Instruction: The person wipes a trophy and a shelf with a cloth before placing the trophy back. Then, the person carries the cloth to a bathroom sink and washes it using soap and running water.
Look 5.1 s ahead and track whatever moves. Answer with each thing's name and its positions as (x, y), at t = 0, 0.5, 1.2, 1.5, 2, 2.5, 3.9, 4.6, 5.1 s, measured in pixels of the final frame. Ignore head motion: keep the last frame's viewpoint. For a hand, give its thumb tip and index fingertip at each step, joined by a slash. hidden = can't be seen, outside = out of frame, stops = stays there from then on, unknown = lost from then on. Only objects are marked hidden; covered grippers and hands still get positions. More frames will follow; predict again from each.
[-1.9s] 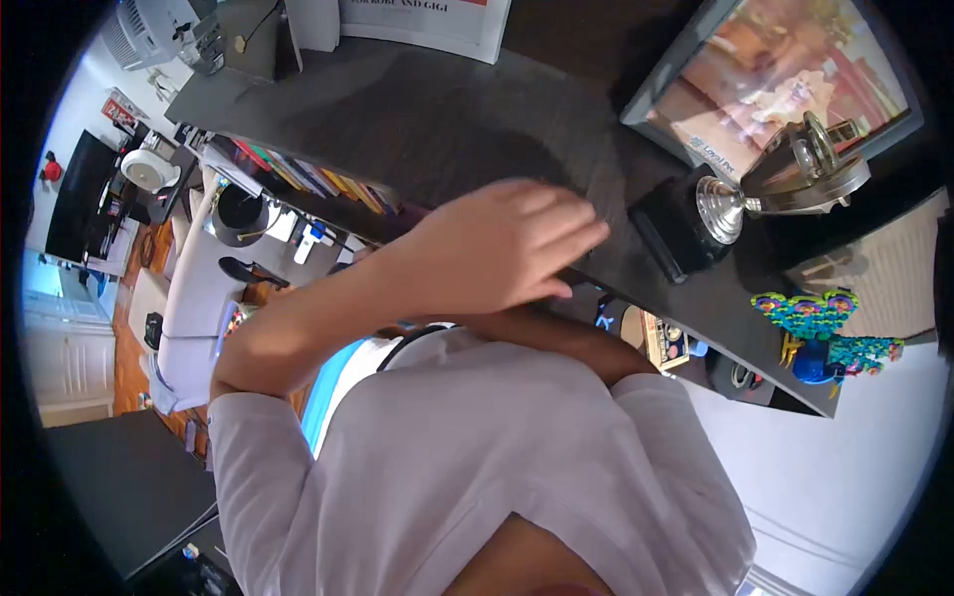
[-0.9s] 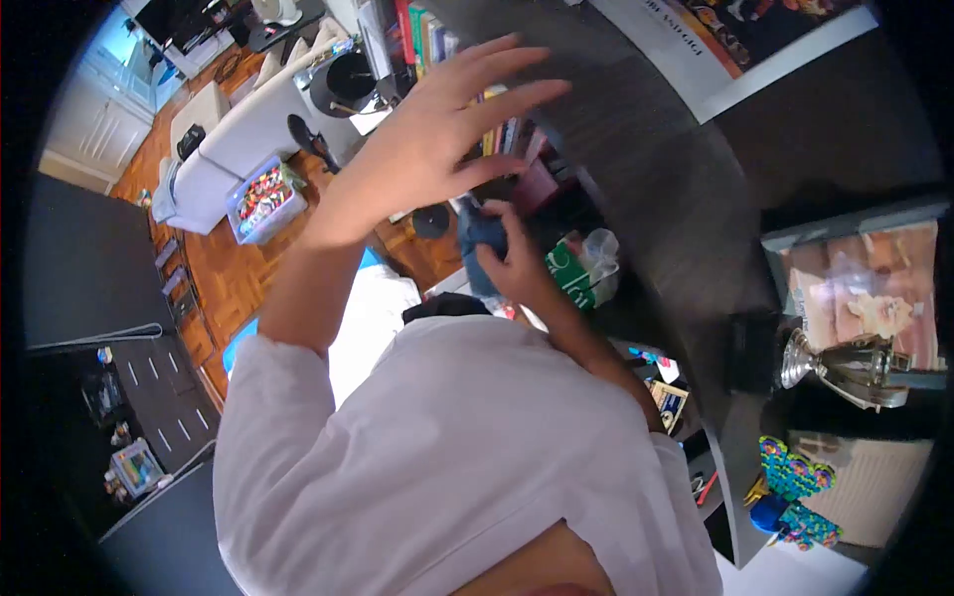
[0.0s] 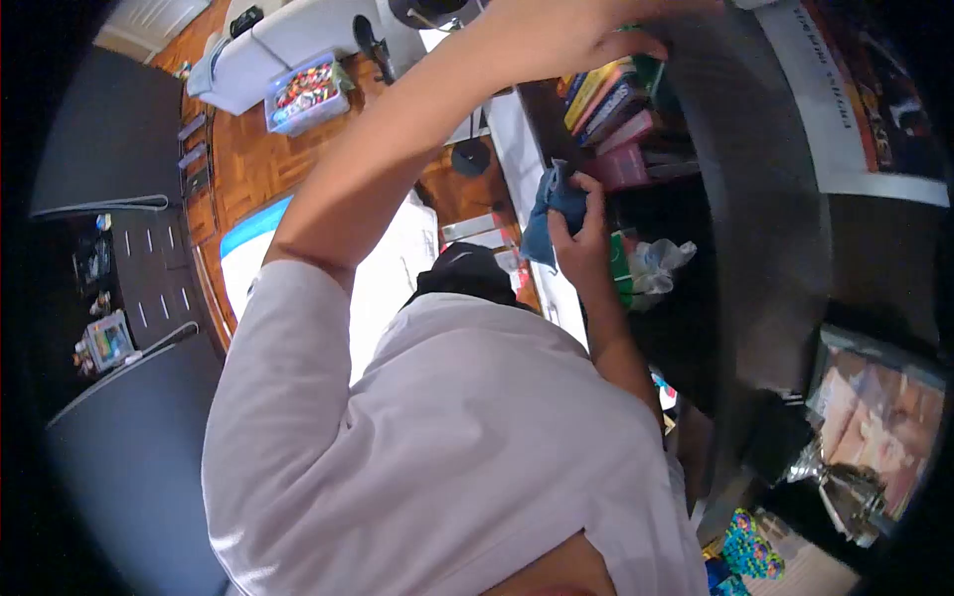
blue cleaning cloth: (553, 216) (535, 227) (503, 187) (480, 171) (483, 177) (498, 178) (506, 175) (363, 108) (348, 75)
left hand: (653, 46)/outside (642, 50)/(674, 7) (656, 36)/outside (652, 38)/outside (662, 46)/(640, 1) (657, 35)/(642, 2) (350, 51)/(338, 40) (327, 128)/(330, 126) (318, 103)/(321, 99)
right hand: (556, 212)/(571, 178) (537, 233)/(543, 203) (512, 204)/(515, 179) (490, 188)/(494, 163) (485, 182)/(490, 161) (502, 175)/(509, 158) (509, 173)/(516, 159) (363, 103)/(361, 94) (349, 67)/(349, 59)

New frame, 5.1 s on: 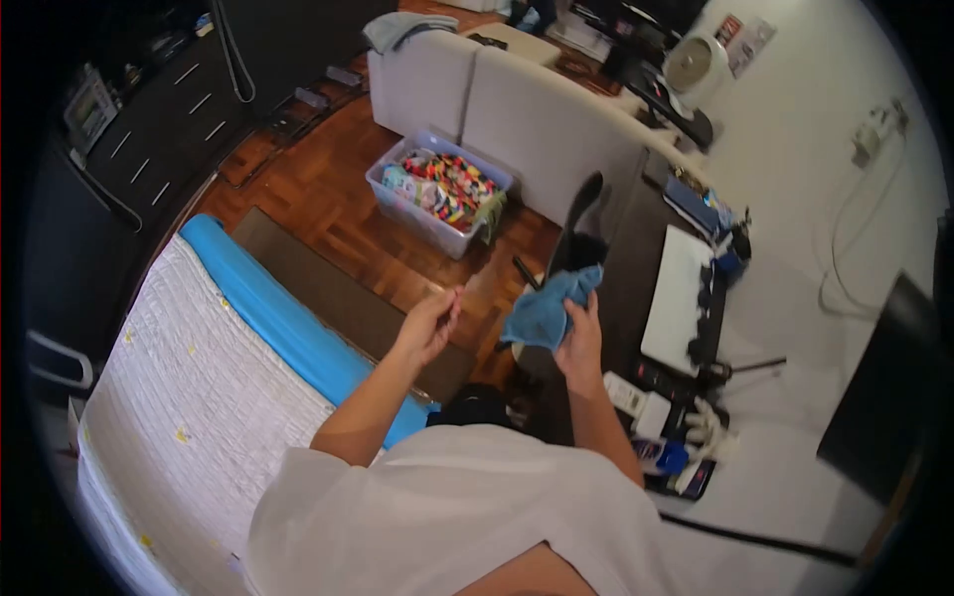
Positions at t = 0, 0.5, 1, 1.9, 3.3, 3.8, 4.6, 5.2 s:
blue cleaning cloth: (549, 310) (492, 224) (361, 72) outside outside outside outside outside
left hand: (447, 292)/(457, 288) (414, 172)/(415, 180) (319, 57)/(323, 60) outside outside outside outside outside
right hand: (568, 303)/(576, 278) (506, 220)/(518, 215) (370, 62)/(380, 63) outside outside outside outside outside

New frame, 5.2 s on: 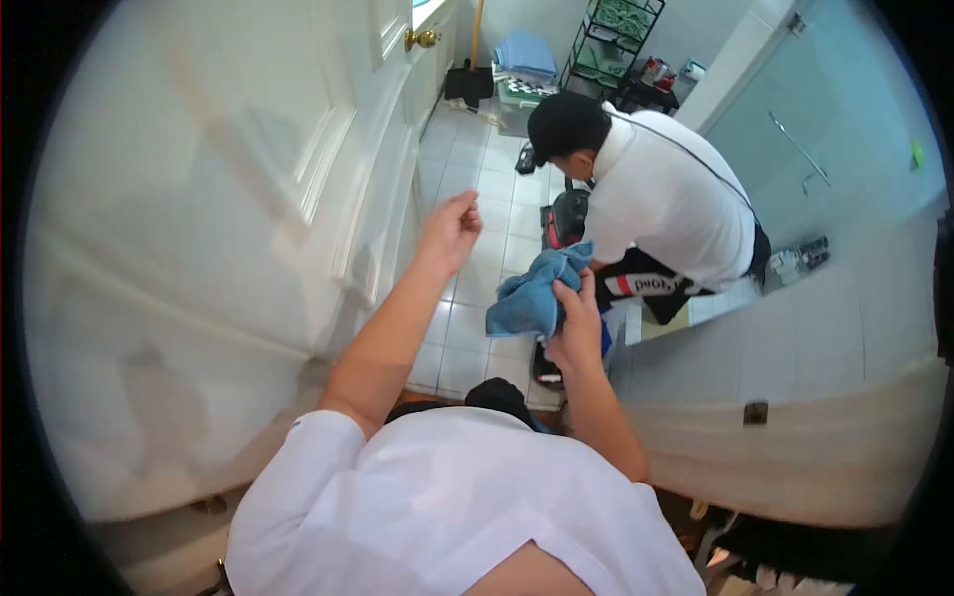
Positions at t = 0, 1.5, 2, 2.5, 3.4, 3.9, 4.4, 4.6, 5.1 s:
blue cleaning cloth: (537, 294) (461, 46) (475, 14) outside (393, 4) (390, 5) (391, 11) (391, 17) (391, 6)
left hand: (469, 193)/(469, 197) (435, 40)/(433, 41) (440, 14)/(439, 17) outside outside/(382, 2) outside/(381, 3) (377, 7)/(380, 10) (379, 13)/(378, 18) (383, 1)/(382, 3)
right hand: (558, 283)/(568, 261) (467, 37)/(473, 40) (478, 6)/(478, 7) outside outside outside (373, 1)/(374, 2) (371, 5)/(374, 7) outside

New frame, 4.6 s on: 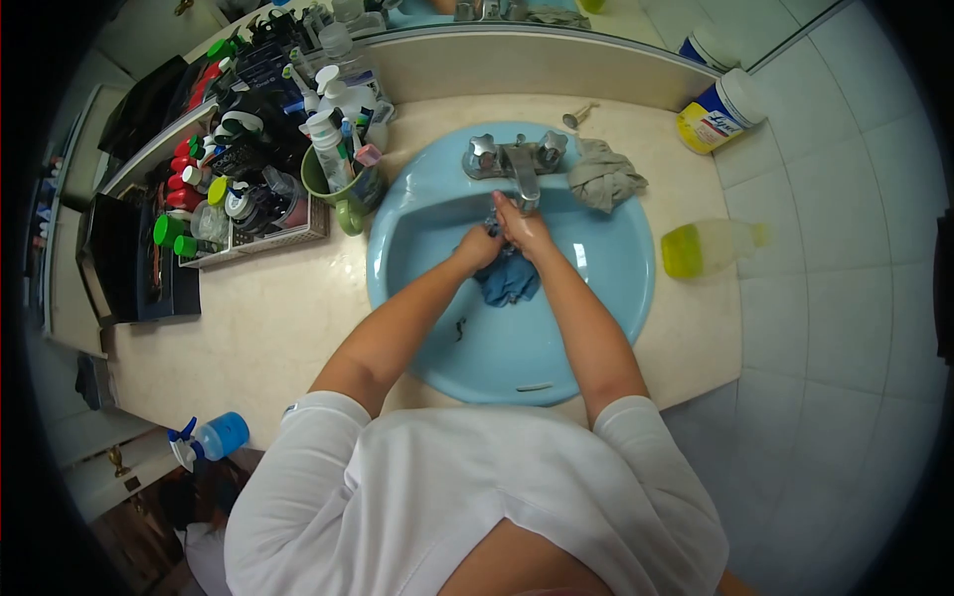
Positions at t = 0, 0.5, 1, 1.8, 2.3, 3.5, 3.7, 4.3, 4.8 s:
blue cleaning cloth: (507, 274) (510, 275) (509, 264) (502, 259) (504, 259) (508, 254) (492, 262) (510, 247) (497, 250)
left hand: (504, 233)/(499, 234) (528, 233)/(530, 229) (491, 262)/(487, 252) (479, 265)/(480, 256) (482, 268)/(482, 252) (490, 226)/(498, 229) (491, 225)/(498, 232) (496, 212)/(512, 220) (490, 227)/(506, 223)
right hand: (493, 203)/(495, 218) (572, 283)/(557, 257) (603, 152)/(596, 140) (530, 114)/(529, 110) (529, 97)/(533, 97) (527, 209)/(525, 214) (501, 212)/(506, 218) (530, 227)/(532, 215) (500, 221)/(502, 234)

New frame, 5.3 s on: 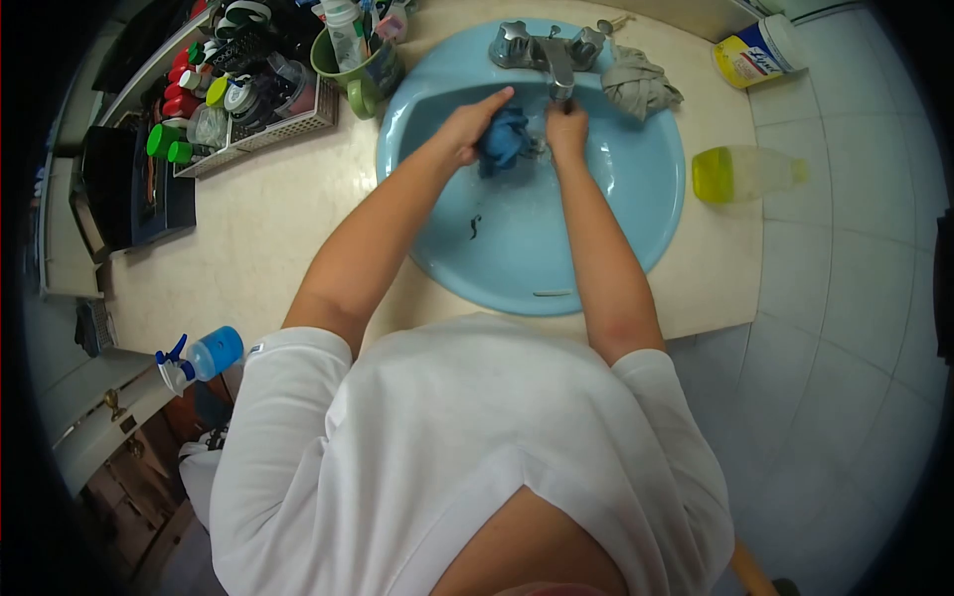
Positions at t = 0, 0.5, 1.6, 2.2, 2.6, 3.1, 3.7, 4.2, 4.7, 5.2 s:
blue cleaning cloth: (504, 140) (490, 134) (532, 145) (552, 139) (514, 180) (568, 166) (572, 186) (574, 179) (566, 188) (542, 191)
yellow dish soap bottle: (742, 174) (742, 174) (742, 174) (742, 174) (742, 174) (745, 169) (720, 157) (698, 160) (749, 181) (749, 181)
left hand: (508, 89)/(518, 110) (504, 105)/(493, 104) (530, 112)/(540, 127) (519, 122)/(529, 107) (510, 145)/(507, 143) (543, 120)/(591, 140) (534, 130)/(593, 145) (573, 155)/(585, 154) (577, 161)/(586, 169) (516, 143)/(546, 166)
right hand: (550, 98)/(550, 105) (478, 220)/(471, 228) (537, 113)/(538, 126) (584, 154)/(600, 141) (526, 219)/(546, 206) (723, 166)/(758, 168) (734, 177)/(722, 148) (710, 187)/(727, 162) (725, 186)/(756, 224) (600, 158)/(587, 157)

